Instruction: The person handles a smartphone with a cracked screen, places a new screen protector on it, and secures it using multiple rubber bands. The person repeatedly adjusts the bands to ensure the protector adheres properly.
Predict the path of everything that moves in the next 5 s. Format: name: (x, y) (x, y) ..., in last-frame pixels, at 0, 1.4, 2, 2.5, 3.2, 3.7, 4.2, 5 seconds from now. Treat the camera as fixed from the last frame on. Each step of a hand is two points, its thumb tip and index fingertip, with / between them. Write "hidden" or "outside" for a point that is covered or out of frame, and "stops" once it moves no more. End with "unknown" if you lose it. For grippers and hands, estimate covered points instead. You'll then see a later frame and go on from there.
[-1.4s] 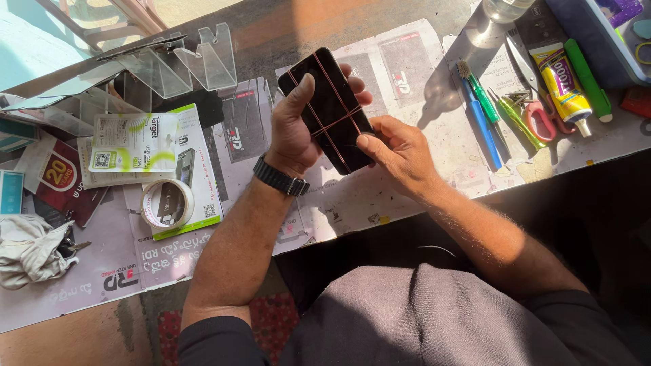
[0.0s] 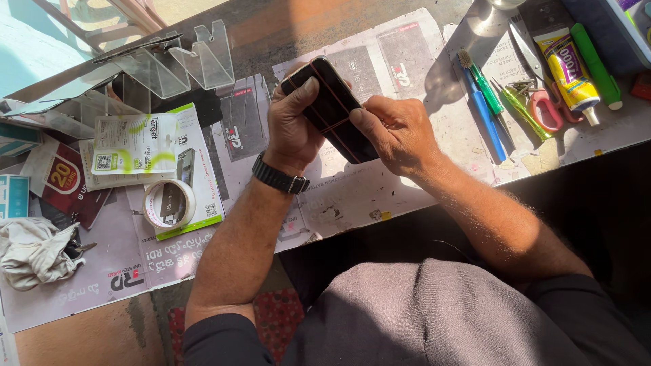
cracked smartphone wrapped in rubber bands: (332, 110) (316, 90) (325, 101) (316, 103) (373, 103) (324, 90) (318, 97) (350, 74)
left hand: (312, 81)/(323, 71) (267, 58)/(277, 64) (278, 74)/(287, 72) (254, 69)/(287, 65) (350, 106)/(358, 92) (267, 62)/(282, 48) (267, 72)/(287, 28) (287, 58)/(303, 64)
right hand: (355, 118)/(359, 127) (351, 133)/(359, 111) (352, 129)/(366, 115) (351, 131)/(364, 118) (376, 108)/(394, 88) (356, 131)/(356, 114) (356, 131)/(357, 93) (405, 79)/(397, 64)

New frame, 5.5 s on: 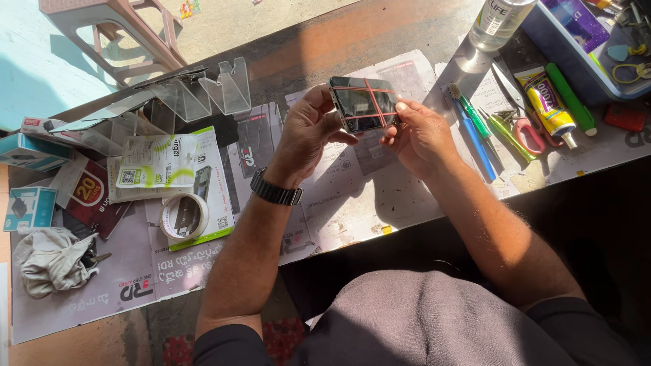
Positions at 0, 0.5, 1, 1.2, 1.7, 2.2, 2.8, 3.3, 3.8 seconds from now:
cracked smartphone wrapped in rubber bands: (366, 105) (362, 107) (349, 141) (346, 139) (314, 133) (334, 161) (329, 179) stops
left hand: (340, 114)/(351, 92) (316, 102)/(339, 100) (354, 148)/(339, 101) (358, 161)/(347, 87) (292, 106)/(334, 76) (335, 122)/(337, 114) (279, 77)/(315, 78) (320, 94)/(308, 105) (324, 98)/(311, 107)
right hand: (402, 106)/(387, 103) (397, 109)/(382, 110) (382, 118)/(374, 116) (381, 119)/(363, 117) (403, 108)/(386, 114) (410, 106)/(395, 111) (437, 93)/(363, 118) (368, 132)/(380, 130) (348, 150)/(354, 136)

